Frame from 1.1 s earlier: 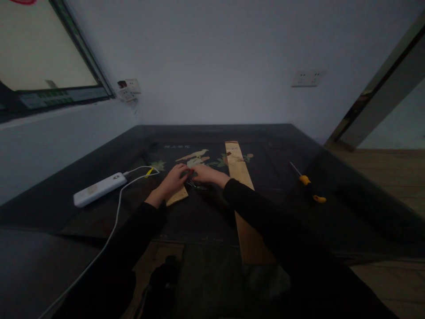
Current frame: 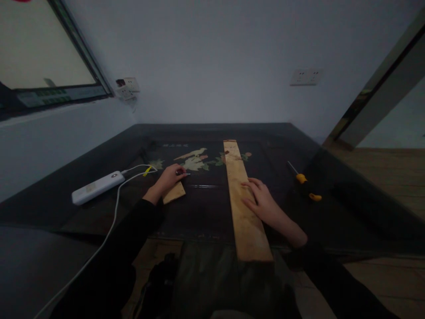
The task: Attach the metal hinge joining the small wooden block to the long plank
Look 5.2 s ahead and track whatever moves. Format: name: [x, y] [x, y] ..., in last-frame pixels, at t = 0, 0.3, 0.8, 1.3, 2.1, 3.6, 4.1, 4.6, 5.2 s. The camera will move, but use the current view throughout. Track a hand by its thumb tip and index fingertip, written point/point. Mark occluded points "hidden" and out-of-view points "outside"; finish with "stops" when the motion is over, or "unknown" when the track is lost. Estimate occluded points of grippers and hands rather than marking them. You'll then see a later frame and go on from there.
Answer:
long wooden plank: [240, 190] [241, 189] [228, 184] [209, 178] [209, 173] stops
yellow and black screwdriver: [304, 183] [304, 183] [304, 183] [304, 183] [304, 183] [247, 168] [223, 167] [198, 164] [179, 161]
left hand: [187, 174]/[186, 174] [183, 171]/[183, 171] [179, 171]/[180, 170] [176, 170]/[179, 169] [189, 180]/[192, 172] [228, 219]/[231, 207] [226, 168]/[231, 169] unknown
right hand: [244, 198]/[242, 186] [230, 214]/[234, 194] [221, 211]/[222, 191] [199, 200]/[202, 183] [265, 196]/[265, 181] [247, 174]/[240, 167] [225, 176]/[227, 157] [240, 174]/[238, 164] [241, 178]/[237, 173]

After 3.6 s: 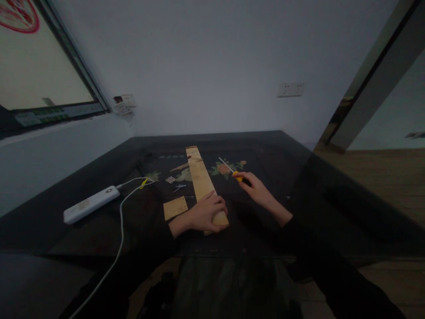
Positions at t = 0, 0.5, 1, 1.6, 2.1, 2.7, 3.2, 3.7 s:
yellow and black screwdriver: [239, 177] [216, 177] [192, 175] [174, 173] [169, 172] stops
left hand: [224, 230]/[227, 217] [220, 178]/[225, 179] unknown
right hand: [240, 182]/[234, 176] [219, 185]/[220, 167] [234, 183]/[231, 173] [235, 187]/[231, 182] [236, 188]/[231, 183] [235, 187]/[230, 184] [215, 237]/[205, 210] [207, 225]/[200, 204]

